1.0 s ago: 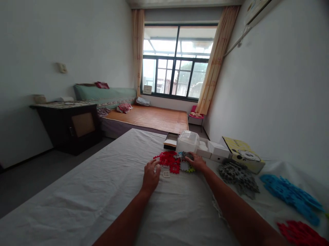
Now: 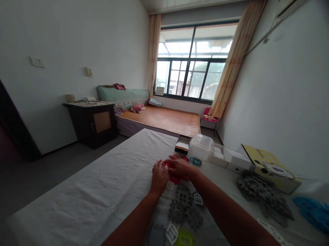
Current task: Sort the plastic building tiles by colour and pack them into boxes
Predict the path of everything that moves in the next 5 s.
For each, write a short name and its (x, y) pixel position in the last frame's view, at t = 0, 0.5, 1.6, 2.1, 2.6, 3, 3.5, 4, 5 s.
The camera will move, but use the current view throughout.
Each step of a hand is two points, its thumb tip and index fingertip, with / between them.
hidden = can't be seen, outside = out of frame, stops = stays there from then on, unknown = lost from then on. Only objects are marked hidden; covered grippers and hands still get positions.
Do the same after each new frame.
blue plastic tile: (195, 161) hidden (192, 170) (193, 180) (272, 199) outside hidden hidden hidden
red plastic tile: hidden hidden hidden hidden (211, 193) (211, 193) (209, 195) outside hidden
left hand: (166, 166)/(166, 161) (173, 170)/(174, 166) (176, 173)/(181, 173) (178, 173)/(181, 174) (180, 174)/(180, 173) (180, 175)/(181, 175) (181, 177)/(182, 180) (182, 177)/(182, 178) (181, 178)/(183, 180)
right hand: (167, 170)/(165, 163) (191, 160)/(188, 157) (194, 175)/(189, 164) (197, 182)/(192, 179) (283, 201)/(282, 196) outside (212, 203)/(210, 188) outside/(306, 243) (212, 200)/(201, 186)

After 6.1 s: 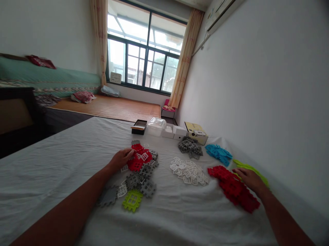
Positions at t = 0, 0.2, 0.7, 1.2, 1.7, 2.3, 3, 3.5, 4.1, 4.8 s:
red window tile: hidden (145, 158) (145, 158) (171, 157) (232, 175) hidden hidden hidden hidden hidden
red window tile: hidden hidden (135, 166) (135, 166) (135, 166) (134, 166) (165, 161) (228, 175) hidden hidden
red open-frame tile: hidden hidden hidden hidden hidden hidden hidden (134, 162) (133, 163) (179, 169)
right hand: (236, 170)/(233, 172) (218, 163)/(215, 163) (147, 158)/(146, 153) (175, 156)/(175, 154) (238, 170)/(238, 173) (139, 168)/(139, 160) (169, 158)/(169, 157) (232, 167)/(231, 168) (132, 168)/(132, 157) (183, 168)/(182, 164)

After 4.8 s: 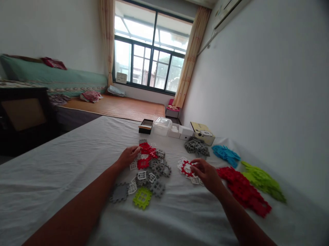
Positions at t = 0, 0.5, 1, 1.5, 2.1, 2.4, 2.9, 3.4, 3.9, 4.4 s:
red open-frame tile: (188, 169) (247, 184) hidden hidden hidden hidden hidden hidden hidden hidden
red plastic tile: (143, 163) (143, 163) (143, 163) (149, 162) (229, 172) hidden hidden hidden hidden hidden
grey plastic tile: hidden hidden hidden hidden (166, 171) (166, 171) (169, 166) (193, 142) hidden hidden
grey open-frame tile: hidden hidden hidden hidden hidden hidden hidden (160, 155) (160, 155) (175, 147)
right hand: (192, 168)/(191, 164) (255, 177)/(254, 175) (155, 167)/(151, 161) (149, 169)/(147, 159) (229, 167)/(229, 166) (177, 169)/(174, 165) (170, 172)/(166, 161) (191, 140)/(192, 136) (162, 156)/(160, 152) (179, 145)/(178, 144)

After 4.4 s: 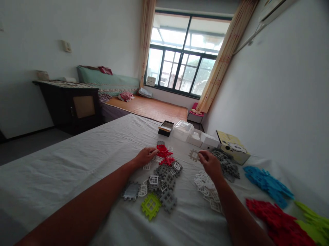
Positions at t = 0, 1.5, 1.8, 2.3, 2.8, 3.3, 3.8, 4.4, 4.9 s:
grey plastic tile: hidden (175, 174) (199, 159) hidden hidden hidden hidden hidden hidden
grey plastic tile: hidden hidden hidden (162, 170) (169, 167) (213, 158) hidden hidden hidden
grey plastic tile: hidden hidden hidden hidden hidden (176, 168) (176, 168) (181, 165) (208, 156)
left hand: (158, 151)/(159, 154) (165, 164)/(166, 165) (165, 183)/(170, 169) (164, 182)/(170, 168) (170, 176)/(176, 160) (160, 159)/(162, 160) (158, 168)/(161, 169) (164, 160)/(165, 161) (149, 149)/(154, 147)
right hand: (199, 155)/(198, 153) (178, 174)/(178, 172) (202, 158)/(202, 157) (189, 158)/(187, 155) (174, 166)/(173, 162) (216, 155)/(221, 151) (185, 161)/(181, 157) (185, 164)/(185, 162) (214, 155)/(217, 150)

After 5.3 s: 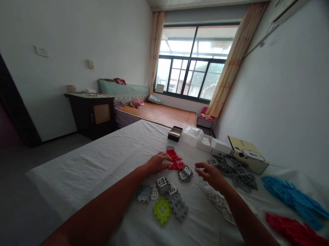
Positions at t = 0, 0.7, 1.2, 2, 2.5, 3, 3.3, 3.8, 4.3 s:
lime green window tile: (162, 210) (162, 210) (162, 210) (162, 210) (162, 210) (162, 210) (162, 210) (171, 186) (171, 186)
grey window tile: (187, 172) (184, 173) (191, 167) hidden hidden hidden hidden hidden hidden
solid grey tile: (184, 177) (184, 177) (184, 177) (185, 177) (192, 165) (215, 161) hidden hidden hidden
grey plastic tile: (180, 209) (180, 209) (180, 209) (180, 209) (180, 209) (180, 209) (180, 209) (180, 209) (186, 192)
white lattice insert: (154, 193) (154, 193) (154, 193) (154, 193) (154, 193) (154, 193) (155, 193) (161, 181) (161, 181)
left hand: (171, 165)/(173, 162) (173, 166)/(176, 165) (171, 165)/(174, 165) (171, 166)/(175, 166) (171, 166)/(174, 166) (170, 166)/(174, 166) (171, 165)/(174, 166) (169, 161)/(173, 161) (175, 182)/(180, 171)
right hand: (197, 169)/(196, 166) (187, 171)/(183, 169) (197, 165)/(195, 165) (186, 185)/(185, 169) (196, 171)/(193, 160) (214, 162)/(215, 155) (163, 226)/(153, 204) (183, 176)/(179, 171) (187, 198)/(186, 185)

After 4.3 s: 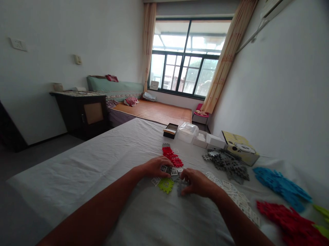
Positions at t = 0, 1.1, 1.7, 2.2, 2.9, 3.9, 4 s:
grey window tile: hidden (182, 168) (188, 160) (209, 156) hidden hidden hidden
solid blue-grey tile: (140, 193) (140, 193) (140, 193) (140, 193) (179, 176) (229, 156) hidden
left hand: (171, 179)/(176, 168) (172, 176)/(179, 159) (172, 168)/(176, 164) (170, 172)/(174, 174) (171, 177)/(171, 177) (163, 155)/(166, 152) (163, 157)/(167, 153)
right hand: (183, 194)/(182, 181) (183, 165)/(181, 167) (192, 163)/(191, 166) (214, 153)/(212, 154) (178, 181)/(179, 172) (224, 156)/(231, 151) (216, 156)/(220, 150)

